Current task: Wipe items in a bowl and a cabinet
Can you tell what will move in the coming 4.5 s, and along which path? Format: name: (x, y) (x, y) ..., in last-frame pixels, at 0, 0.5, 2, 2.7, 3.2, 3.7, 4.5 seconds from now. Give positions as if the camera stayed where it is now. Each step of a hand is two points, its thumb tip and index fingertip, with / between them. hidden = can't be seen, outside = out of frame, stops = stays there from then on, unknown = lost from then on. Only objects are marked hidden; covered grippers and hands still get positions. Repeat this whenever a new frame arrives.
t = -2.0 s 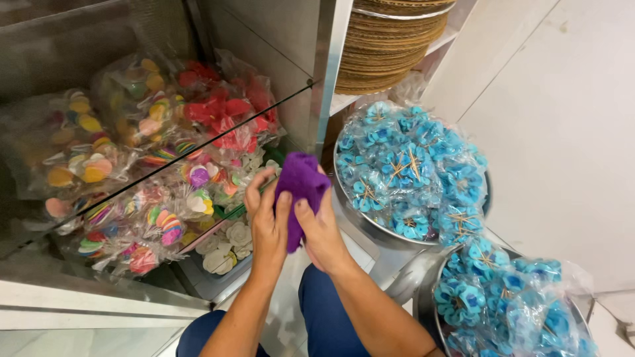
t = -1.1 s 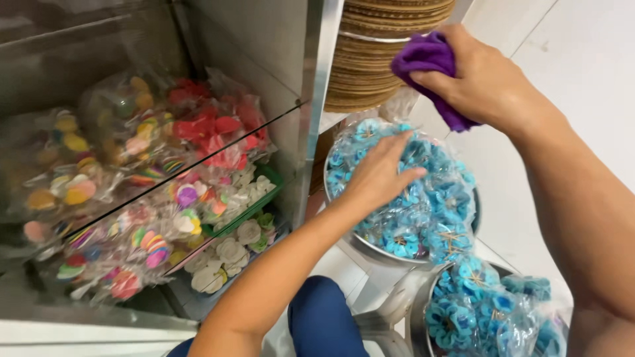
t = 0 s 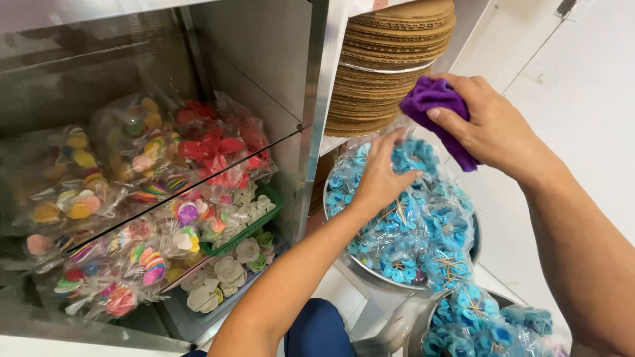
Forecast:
purple cloth: (437, 109) (328, 154) (172, 213) (184, 199) (189, 208) (244, 153) (178, 199)
bag of blue sugar flowers: (414, 159) (305, 177) (123, 252) (177, 170) (186, 172) (178, 190) (167, 157)
left hand: (422, 172)/(406, 129) (350, 178)/(317, 140) (197, 225)/(148, 192) (218, 196)/(178, 159) (219, 197)/(188, 165) (179, 199)/(192, 161) (156, 184)/(186, 169)
right hand: (432, 111)/(431, 75) (340, 167)/(322, 131) (210, 206)/(151, 195) (214, 198)/(174, 186) (214, 201)/(182, 197) (252, 165)/(237, 118) (205, 206)/(175, 180)

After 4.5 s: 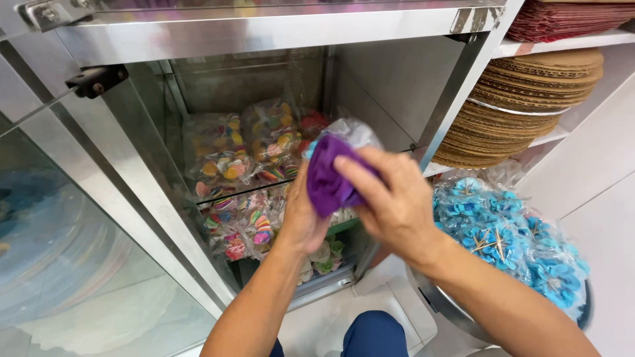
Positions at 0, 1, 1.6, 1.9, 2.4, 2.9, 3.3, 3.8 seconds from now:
purple cloth: (332, 177) (332, 196) (370, 160) (363, 168) (379, 138) (341, 153) (356, 152) (376, 170)
bag of blue sugar flowers: (337, 144) (344, 153) (322, 174) (323, 176) (326, 171) (347, 192) (332, 180) (336, 190)
left hand: (307, 165)/(328, 160) (309, 168)/(321, 163) (300, 176)/(315, 162) (306, 177)/(320, 166) (295, 175)/(316, 158) (323, 178)/(333, 163) (310, 171)/(331, 160) (304, 183)/(333, 172)
right hand: (345, 188)/(339, 161) (347, 206)/(332, 189) (381, 178)/(373, 149) (379, 184)/(369, 155) (388, 154)/(387, 122) (352, 168)/(343, 142) (373, 168)/(365, 139) (377, 179)/(375, 143)

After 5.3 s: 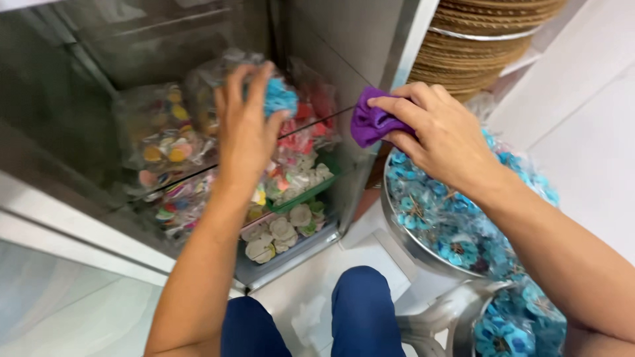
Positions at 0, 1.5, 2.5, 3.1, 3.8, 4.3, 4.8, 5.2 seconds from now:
purple cloth: (375, 117) (472, 114) (342, 134) (289, 165) (296, 163) (279, 161) (278, 152) (286, 158)
bag of blue sugar flowers: (275, 97) (250, 91) stops
bag of blue sugar flowers with crossed toothpicks: (458, 196) (489, 172) (323, 184) (291, 191) (207, 169) (213, 186) (238, 203) (203, 178)
left hand: (285, 112)/(269, 64) (479, 187)/(479, 151) (326, 166)/(317, 127) (294, 158)/(297, 138) (274, 168)/(263, 129) (270, 174)/(259, 135) (277, 171)/(265, 136) (271, 170)/(259, 133)
right hand: (387, 133)/(374, 100) (480, 128)/(471, 87) (365, 139)/(335, 115) (307, 161)/(280, 153) (321, 154)/(281, 150) (300, 155)/(268, 147) (309, 141)/(268, 135) (306, 153)/(273, 146)

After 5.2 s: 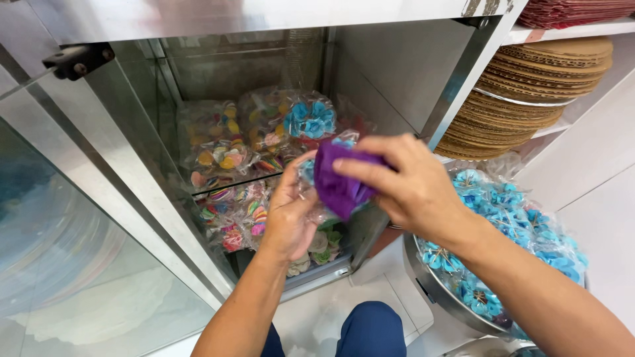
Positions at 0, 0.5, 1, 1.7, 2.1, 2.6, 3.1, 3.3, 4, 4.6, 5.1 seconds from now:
purple cloth: (345, 177) (355, 152) (371, 168) (380, 162) (407, 143) (345, 166) (344, 179) (348, 204) (359, 190) (359, 194) (347, 195)
bag of blue sugar flowers with crossed toothpicks: (322, 171) (327, 177) (326, 153) (363, 180) (352, 178) (341, 197) (333, 176) (337, 167) (334, 172) (336, 170) (340, 158)
left hand: (324, 187)/(317, 153) (314, 183)/(310, 151) (336, 179)/(315, 143) (371, 194)/(323, 133) (347, 186)/(335, 167) (356, 196)/(320, 157) (353, 202)/(329, 152) (346, 199)/(332, 153) (349, 211)/(337, 154) (346, 205)/(336, 154) (346, 192)/(334, 148)
right hand: (361, 175)/(339, 163) (375, 154)/(357, 133) (364, 153)/(358, 128) (379, 149)/(368, 135) (404, 137)/(404, 108) (366, 179)/(345, 148) (373, 176)/(338, 169) (367, 206)/(338, 196) (382, 191)/(351, 179) (382, 195)/(350, 185) (369, 190)/(338, 182)

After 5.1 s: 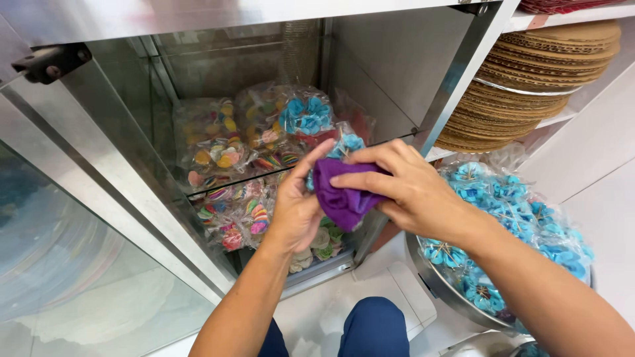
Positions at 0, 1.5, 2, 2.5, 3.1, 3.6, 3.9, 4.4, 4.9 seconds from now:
purple cloth: (344, 191) (371, 109) (341, 86) (337, 107) (409, 144) (495, 194) (492, 195) (483, 196) (432, 187)
bag of blue sugar flowers with crossed toothpicks: (337, 154) (326, 113) (299, 84) (302, 97) (304, 103) stops
bag of light blue sugar flowers: (442, 250) (442, 250) (442, 250) (442, 250) (442, 250) (442, 250) (454, 251) (449, 239) (437, 218)
left hand: (344, 188)/(331, 143) (337, 130)/(316, 84) (313, 89)/(293, 66) (308, 101)/(291, 89) (368, 152)/(365, 122) (439, 251)/(436, 210) (442, 269)/(447, 232) (445, 256)/(442, 220) (435, 221)/(417, 187)
right hand: (367, 185)/(335, 178) (395, 125)/(367, 96) (350, 108)/(343, 72) (348, 125)/(337, 97) (413, 159)/(404, 125) (497, 207)/(491, 172) (495, 213)/(487, 177) (484, 213)/(478, 177) (434, 202)/(429, 171)

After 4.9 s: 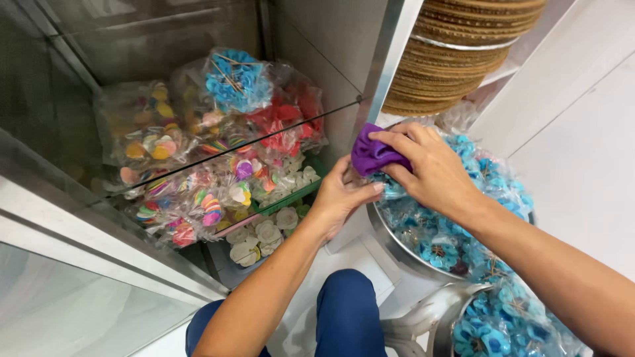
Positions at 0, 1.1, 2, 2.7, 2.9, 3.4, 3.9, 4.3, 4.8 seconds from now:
purple cloth: (377, 152) (338, 119) (295, 148) (287, 156) (303, 119) (291, 152) (329, 129) (339, 134) (321, 140)
bag of light blue sugar flowers: (382, 182) (322, 149) (293, 118) (271, 120) (281, 140) (266, 130) (261, 138) (280, 147) (277, 146)
left hand: (385, 185)/(367, 154) (336, 167)/(302, 122) (306, 161)/(271, 117) (287, 157)/(248, 117) (297, 170)/(262, 128) (285, 164)/(252, 123) (257, 162)/(256, 134) (292, 160)/(255, 124) (293, 165)/(250, 134)
right hand: (381, 166)/(372, 135) (352, 141)/(339, 105) (313, 165)/(288, 135) (312, 171)/(280, 142) (323, 134)/(302, 102) (318, 163)/(284, 138) (322, 109)/(317, 81) (338, 120)/(337, 89) (307, 146)/(309, 93)

